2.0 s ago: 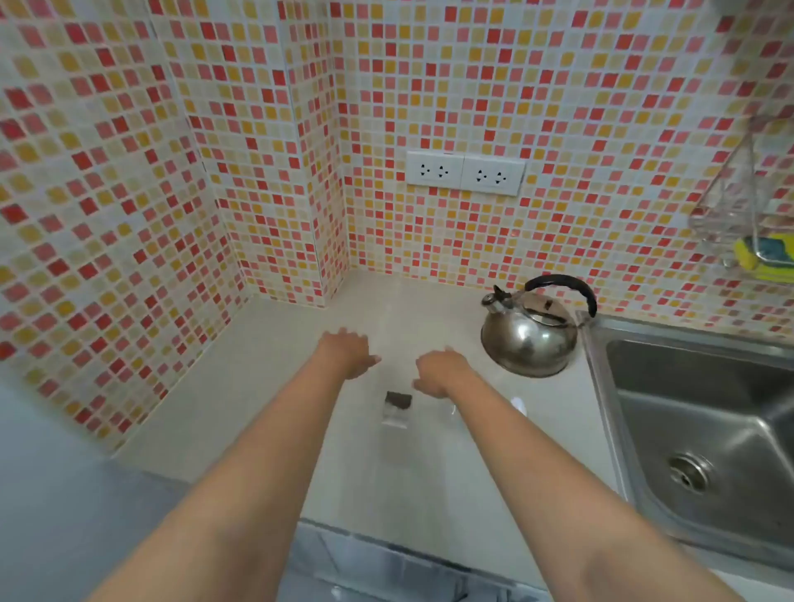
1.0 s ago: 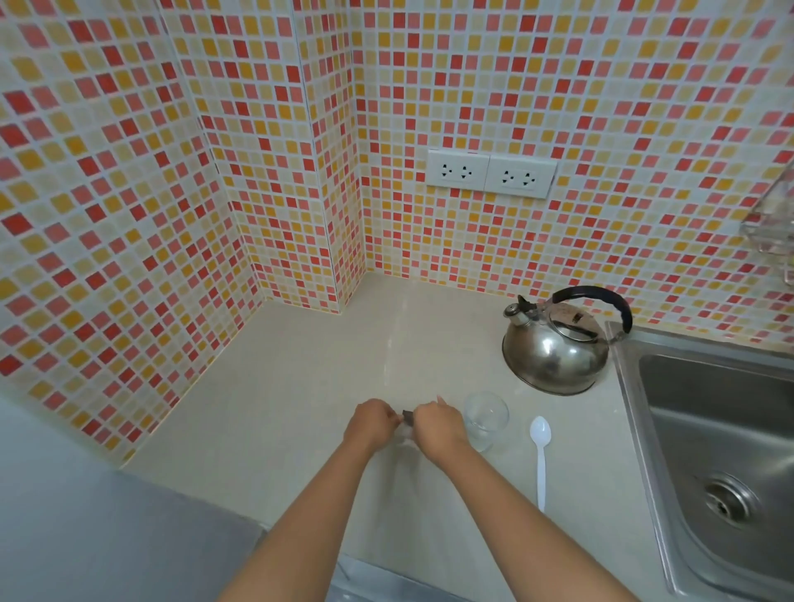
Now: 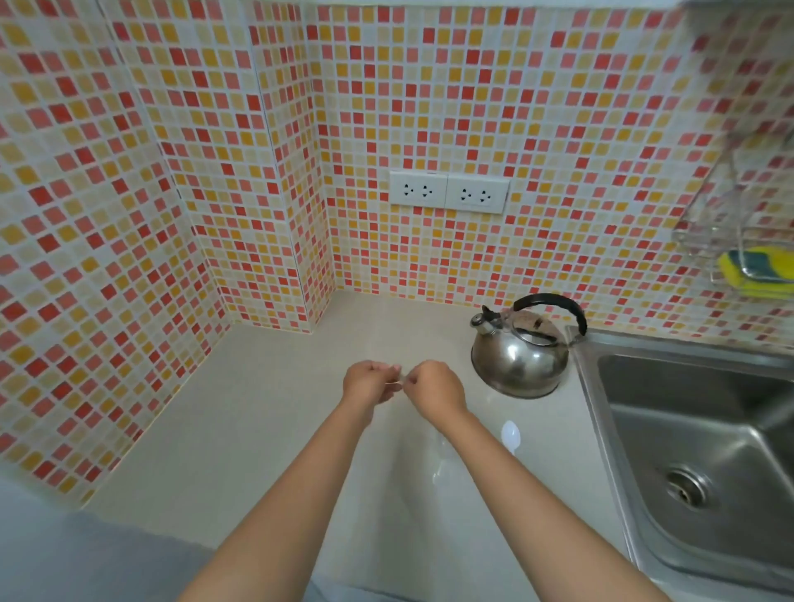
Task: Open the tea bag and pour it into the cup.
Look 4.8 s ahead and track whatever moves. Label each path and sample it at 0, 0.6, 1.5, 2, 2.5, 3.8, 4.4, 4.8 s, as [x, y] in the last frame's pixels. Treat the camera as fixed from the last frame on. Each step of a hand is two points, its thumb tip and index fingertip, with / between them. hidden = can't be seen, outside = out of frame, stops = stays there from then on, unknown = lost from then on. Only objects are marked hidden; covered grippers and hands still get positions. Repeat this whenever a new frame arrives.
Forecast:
small clear plastic tea sachet: [399, 384] [476, 382] [466, 397] [466, 393] [468, 392] [476, 382] [471, 381] [471, 375]
left hand: [401, 369]/[393, 374] [479, 370]/[480, 375] [472, 383]/[474, 383] [472, 375]/[474, 376] [468, 378]/[471, 382] [483, 379]/[493, 358] [491, 397]/[484, 355] [475, 385]/[479, 358]
right hand: [410, 380]/[413, 401] [479, 385]/[473, 379] [478, 389]/[472, 389] [481, 378]/[468, 382] [482, 388]/[480, 401] [489, 377]/[484, 390] [477, 367]/[476, 383] [484, 371]/[482, 374]

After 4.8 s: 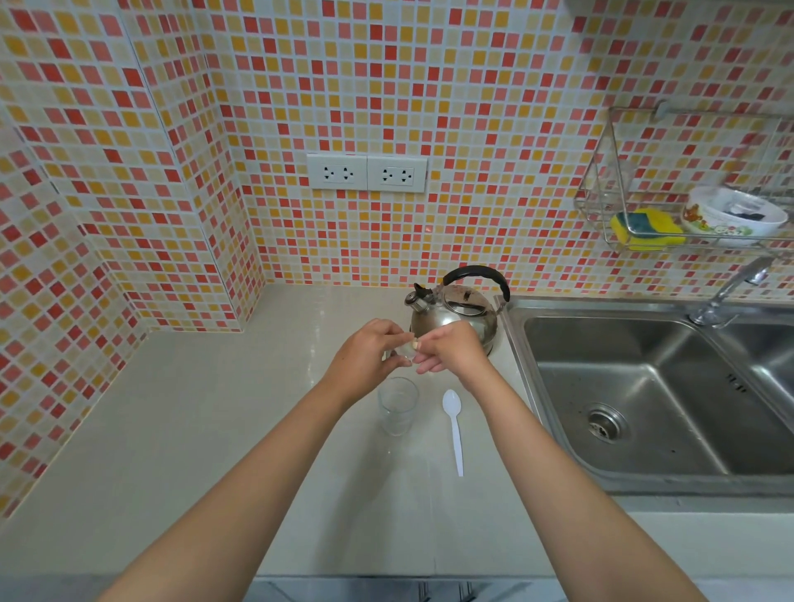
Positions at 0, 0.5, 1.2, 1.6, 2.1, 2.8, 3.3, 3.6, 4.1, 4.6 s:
small clear plastic tea sachet: [404, 350] [382, 356] [373, 370] [386, 365] [393, 385] [398, 398] stops
white plastic spoon: [455, 427] [455, 427] [468, 398] [440, 376] [436, 393] [439, 401] stops
left hand: [409, 359]/[411, 333] [396, 365]/[395, 335] [382, 381]/[385, 352] [392, 373]/[399, 344] [389, 390]/[403, 376] [389, 375]/[391, 380] [395, 371]/[397, 377] stops
right hand: [417, 344]/[416, 348] [453, 376]/[454, 378] [482, 425]/[477, 417] [454, 384]/[445, 373] [449, 393]/[441, 388] [453, 405]/[445, 400] stops

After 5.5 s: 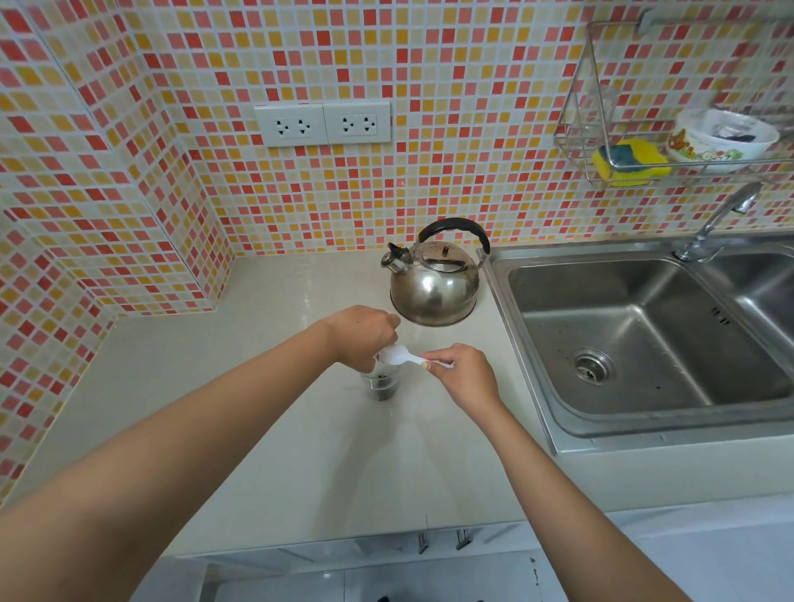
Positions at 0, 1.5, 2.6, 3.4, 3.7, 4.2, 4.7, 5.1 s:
white plastic spoon: [413, 359] [447, 402] [445, 396] stops
left hand: [367, 356]/[375, 347] [360, 353]/[370, 343] [376, 330]/[378, 324] [372, 349]/[379, 348] [370, 344]/[370, 344] [378, 345]/[381, 348] [381, 349]/[384, 352] [384, 360]/[382, 359]
right hand: [426, 362]/[420, 356] [446, 412]/[453, 415] [402, 343]/[397, 345] [387, 342]/[387, 345] [393, 339]/[390, 344] [394, 347]/[395, 351] stops

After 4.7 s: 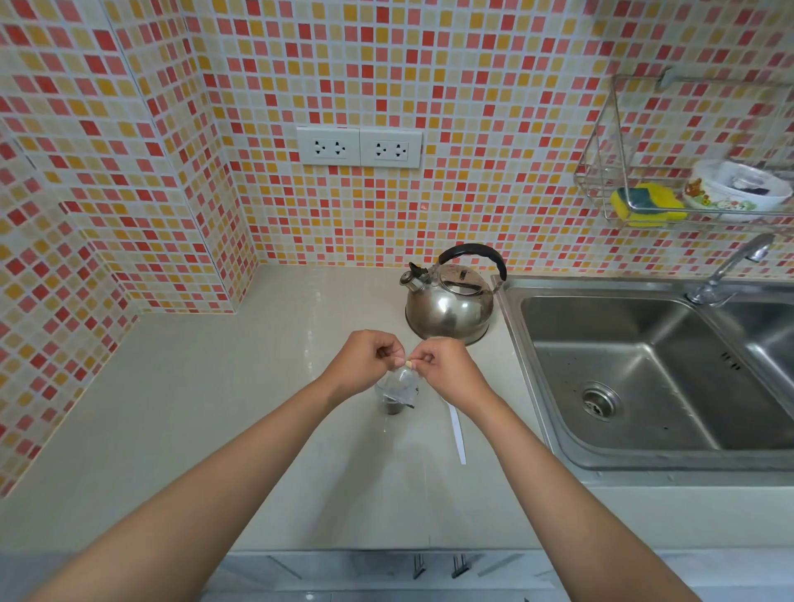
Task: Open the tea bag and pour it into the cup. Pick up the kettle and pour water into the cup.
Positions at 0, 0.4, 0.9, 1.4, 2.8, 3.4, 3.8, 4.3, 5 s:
small clear plastic tea sachet: [399, 384] [397, 385] [348, 377] [320, 403] [329, 409] stops
steel kettle with black handle: [449, 302] [449, 302] [449, 302] [449, 302] [449, 302] [450, 299] [451, 298] [462, 293] [489, 360]
left hand: [398, 363]/[402, 366] [400, 374]/[398, 373] [331, 377]/[332, 378] [306, 407]/[306, 407] [395, 304]/[389, 296] [412, 268]/[411, 256] [413, 266]/[412, 268] [419, 257]/[419, 257] [422, 317]/[420, 307]
right hand: [410, 363]/[408, 367] [413, 365]/[410, 367] [370, 374]/[366, 377] [348, 414]/[336, 412] [447, 328]/[461, 318] [466, 260]/[473, 243] [466, 260]/[461, 252] [474, 251]/[470, 234] [475, 295]/[461, 273]

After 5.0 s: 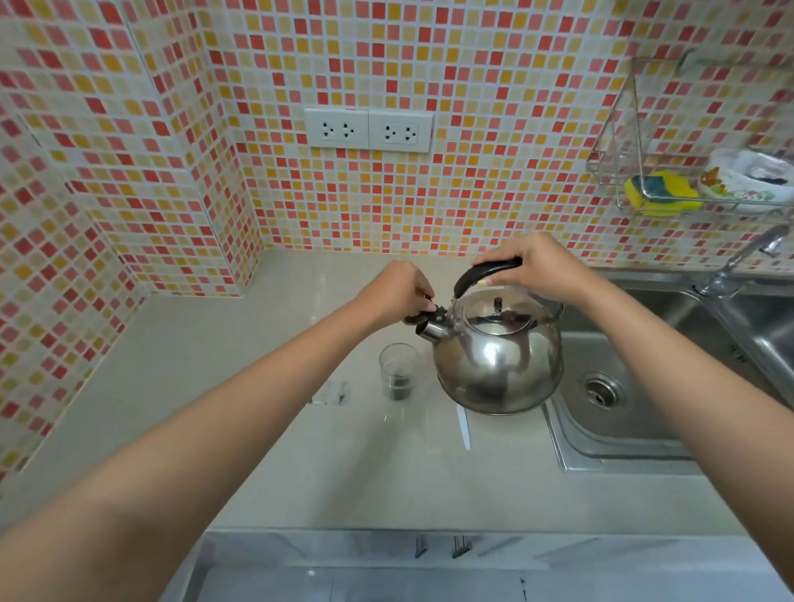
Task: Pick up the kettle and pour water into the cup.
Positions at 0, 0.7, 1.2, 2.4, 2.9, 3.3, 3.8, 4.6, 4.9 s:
left hand: [431, 304]/[428, 294] [420, 329]/[418, 320] [418, 336]/[415, 324] [421, 332]/[418, 320] [422, 334]/[419, 323] [423, 333]/[420, 322] [422, 333]/[419, 321] [418, 327]/[415, 321] [422, 307]/[421, 295]
right hand: [485, 283]/[472, 260] [465, 304]/[447, 287] [456, 308]/[437, 292] [458, 307]/[442, 290] [459, 307]/[441, 292] [459, 307]/[443, 292] [460, 306]/[443, 291] [466, 305]/[450, 294] [484, 284]/[480, 279]

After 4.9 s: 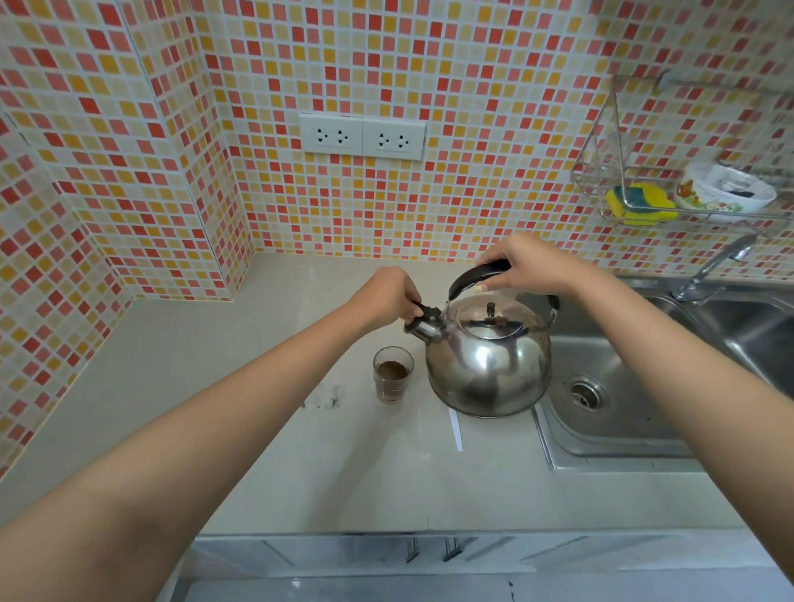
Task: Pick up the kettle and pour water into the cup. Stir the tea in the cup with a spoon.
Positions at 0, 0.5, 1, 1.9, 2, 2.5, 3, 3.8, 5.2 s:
white plastic spoon: [455, 427] [455, 427] [455, 427] [455, 427] [455, 427] [455, 427] [455, 427] [451, 407] [403, 361]
steel kettle with black handle: [489, 351] [480, 311] [457, 295] [451, 296] stops
left hand: [418, 310]/[416, 298] [433, 264]/[431, 257] [419, 255]/[415, 249] [416, 262]/[413, 256] [416, 261]/[413, 256] [384, 269]/[379, 263] [382, 375]/[373, 335] [391, 390]/[384, 353] [390, 391]/[387, 354]
right hand: [478, 288]/[474, 282] [499, 247]/[490, 239] [483, 245]/[469, 241] [477, 254]/[465, 248] [479, 255]/[466, 248] [478, 252]/[474, 233] [458, 306]/[457, 283] [458, 424]/[464, 429] [399, 352]/[395, 361]

